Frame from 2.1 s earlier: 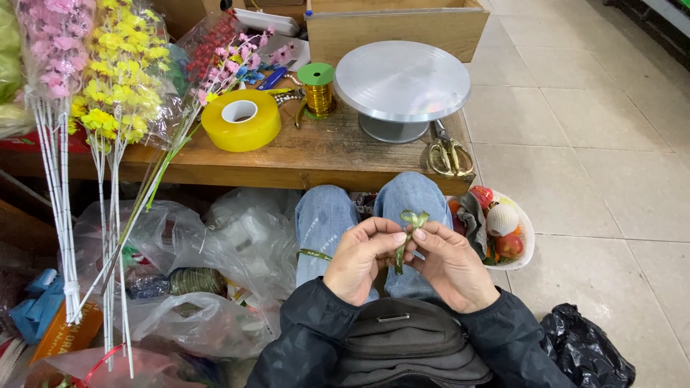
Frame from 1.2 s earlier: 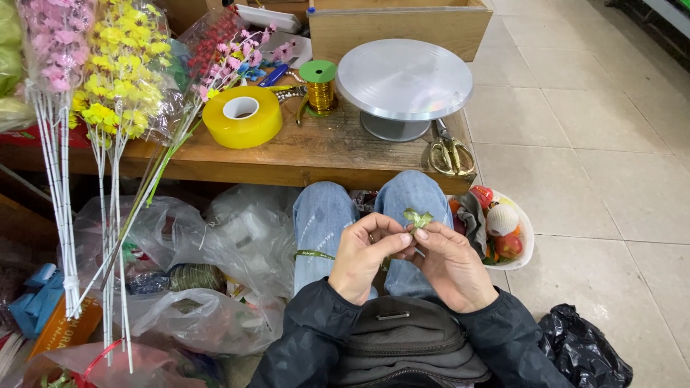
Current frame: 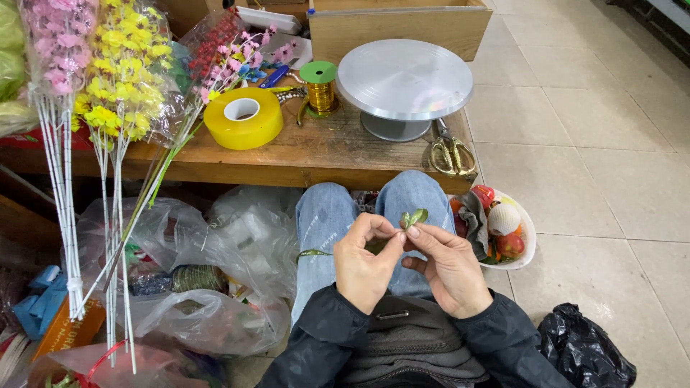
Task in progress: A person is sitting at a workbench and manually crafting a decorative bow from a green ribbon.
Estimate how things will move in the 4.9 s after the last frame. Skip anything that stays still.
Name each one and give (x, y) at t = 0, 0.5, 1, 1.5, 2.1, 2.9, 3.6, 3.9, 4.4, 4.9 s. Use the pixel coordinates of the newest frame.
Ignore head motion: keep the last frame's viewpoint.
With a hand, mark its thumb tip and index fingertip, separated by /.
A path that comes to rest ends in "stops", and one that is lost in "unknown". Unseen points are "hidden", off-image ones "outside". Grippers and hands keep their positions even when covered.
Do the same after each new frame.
green ribbon bow: (409, 223) (412, 222) (413, 222) (417, 221) (453, 208) (425, 227) (400, 241) stops
left hand: (398, 235)/(393, 233) (402, 232)/(403, 218) (402, 233)/(405, 219) (412, 239)/(397, 212) (371, 245)/(381, 247) (340, 238)/(332, 243) (379, 255)/(372, 228) (389, 258)/(381, 226) (387, 260)/(383, 227) (365, 240)/(366, 223)
right hand: (410, 229)/(405, 228) (413, 228)/(403, 227) (410, 231)/(403, 228) (418, 222)/(417, 227) (458, 203)/(450, 206) (429, 219)/(424, 222) (397, 236)/(393, 241) (394, 241)/(387, 242) (389, 241)/(386, 245) (395, 242)/(392, 245)

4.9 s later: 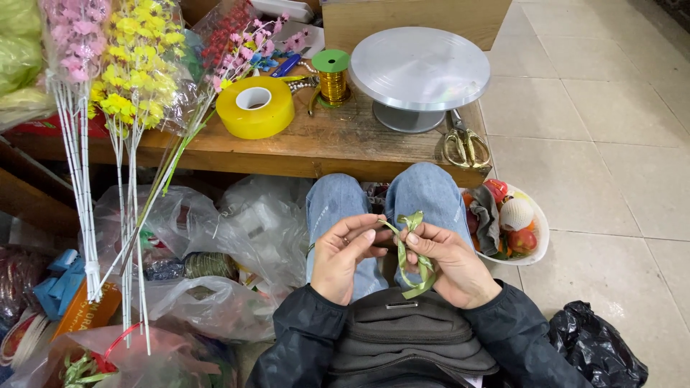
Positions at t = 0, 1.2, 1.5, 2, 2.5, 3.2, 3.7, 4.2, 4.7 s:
green ribbon bow: (410, 237) (405, 242) (405, 240) (405, 239) (406, 241) (430, 220) (467, 206) (464, 204) (473, 200)
left hand: (376, 233)/(377, 215) (403, 254)/(394, 221) (401, 251)/(391, 218) (404, 255)/(394, 220) (406, 256)/(396, 221) (379, 240)/(385, 219) (383, 252)/(390, 229) (397, 242)/(399, 226) (379, 226)/(385, 218)
right hand: (406, 235)/(402, 239) (397, 238)/(394, 246) (401, 236)/(395, 239) (401, 236)/(392, 237) (401, 238)/(397, 240) (421, 228)/(419, 225) (480, 214)/(476, 215) (480, 209)/(482, 219) (490, 205)/(487, 211)

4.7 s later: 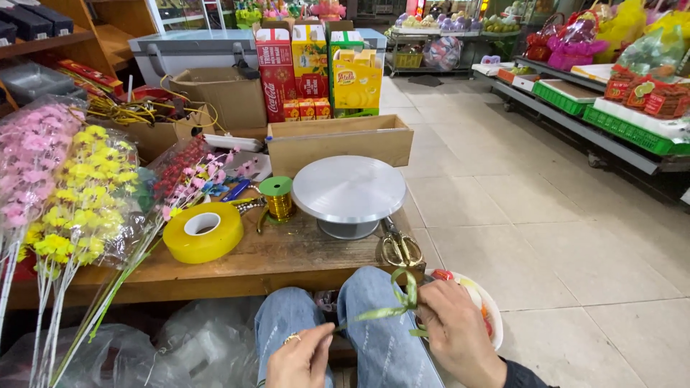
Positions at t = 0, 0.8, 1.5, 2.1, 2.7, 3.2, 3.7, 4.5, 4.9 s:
green ribbon bow: (406, 300) (389, 315) (425, 305) (370, 330) (365, 332) (366, 331) (409, 299) (396, 334) (395, 332)
left hand: (329, 338)/(334, 328) (337, 340)/(326, 320) (342, 347)/(340, 339) (346, 348)/(346, 316) (356, 349)/(352, 315) (351, 351)/(356, 317) (322, 355)/(347, 357) (291, 342)/(285, 345) (313, 321)/(305, 313)
right hand: (419, 303)/(418, 310) (385, 317)/(383, 312) (420, 304)/(414, 299) (362, 331)/(358, 328) (356, 334)/(350, 328) (352, 334)/(349, 325) (408, 298)/(409, 291) (392, 336)/(389, 332) (383, 332)/(382, 330)

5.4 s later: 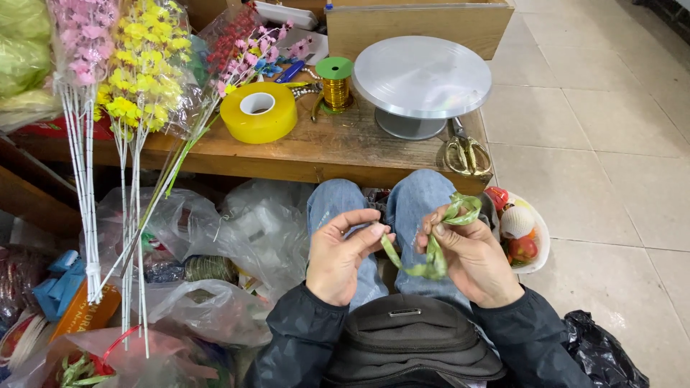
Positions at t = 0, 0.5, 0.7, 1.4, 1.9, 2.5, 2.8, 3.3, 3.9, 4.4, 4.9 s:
green ribbon bow: (445, 228) (420, 242) (417, 242) (418, 242) (418, 242) (421, 238) (421, 238) (420, 238) (424, 240) (486, 249) (529, 192)
left hand: (384, 227)/(378, 215) (397, 251)/(389, 215) (402, 257)/(397, 219) (410, 263)/(404, 221) (409, 263)/(403, 220) (414, 267)/(408, 214) (414, 266)/(407, 216) (414, 268)/(407, 217) (404, 263)/(403, 219) (409, 241)/(421, 224) (399, 261)/(423, 265)
right hand: (433, 226)/(432, 225) (408, 242)/(403, 241) (407, 243)/(400, 241) (407, 237)/(400, 232) (406, 237)/(400, 233) (412, 237)/(405, 231) (413, 235)/(405, 227) (412, 238)/(403, 232) (410, 240)/(409, 237) (498, 236)/(488, 235) (536, 183)/(518, 175)

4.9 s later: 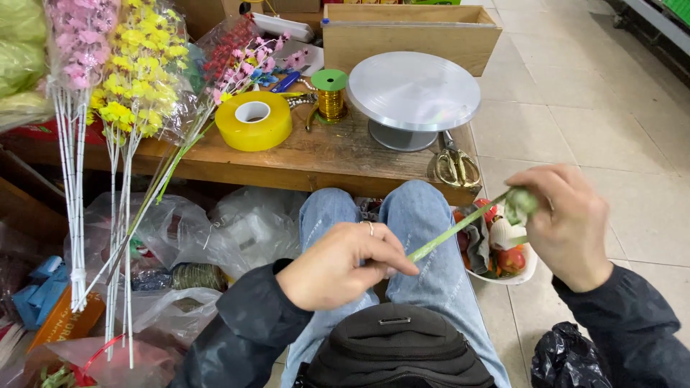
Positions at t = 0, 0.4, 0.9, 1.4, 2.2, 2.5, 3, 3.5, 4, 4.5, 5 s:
green ribbon bow: (517, 203) (432, 236) (409, 245) (411, 248) (503, 210) (502, 231) (468, 243) (414, 249) (414, 249) (428, 250) (487, 229)
left hand: (393, 267)/(417, 271) (379, 246)/(389, 229) (387, 262)/(385, 226) (390, 260)/(388, 225) (357, 254)/(382, 256) (340, 243)/(352, 242) (364, 208)/(351, 204) (387, 253)/(388, 229) (394, 258)/(395, 230) (374, 252)/(381, 225) (381, 260)/(390, 262)
right hand: (524, 194)/(507, 186) (416, 235)/(413, 230) (395, 247)/(392, 242) (395, 248)/(392, 239) (493, 204)/(501, 196) (489, 228)/(491, 224) (455, 238)/(457, 232) (400, 246)/(399, 244) (399, 246)/(395, 241) (438, 251)/(424, 259) (538, 215)/(505, 201)

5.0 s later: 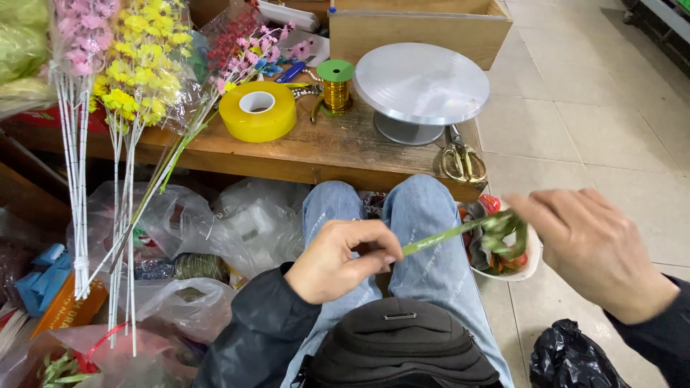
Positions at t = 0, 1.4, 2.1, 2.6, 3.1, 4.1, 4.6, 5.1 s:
green ribbon bow: (500, 227) (416, 242) (449, 249) (547, 220) (680, 207) (495, 211) (446, 236) (417, 249)
left hand: (390, 257)/(400, 259) (400, 258)/(396, 220) (364, 272)/(368, 245) (280, 229)/(287, 226) (265, 224)/(260, 239) (398, 245)/(398, 232) (347, 225)/(332, 235) (381, 256)/(380, 228)
right hand: (552, 214)/(518, 199) (396, 235)/(397, 234) (463, 240)/(451, 234) (541, 208)/(523, 204) (676, 191)/(686, 183) (492, 200)/(491, 199) (438, 228)/(438, 225) (401, 244)/(401, 242)

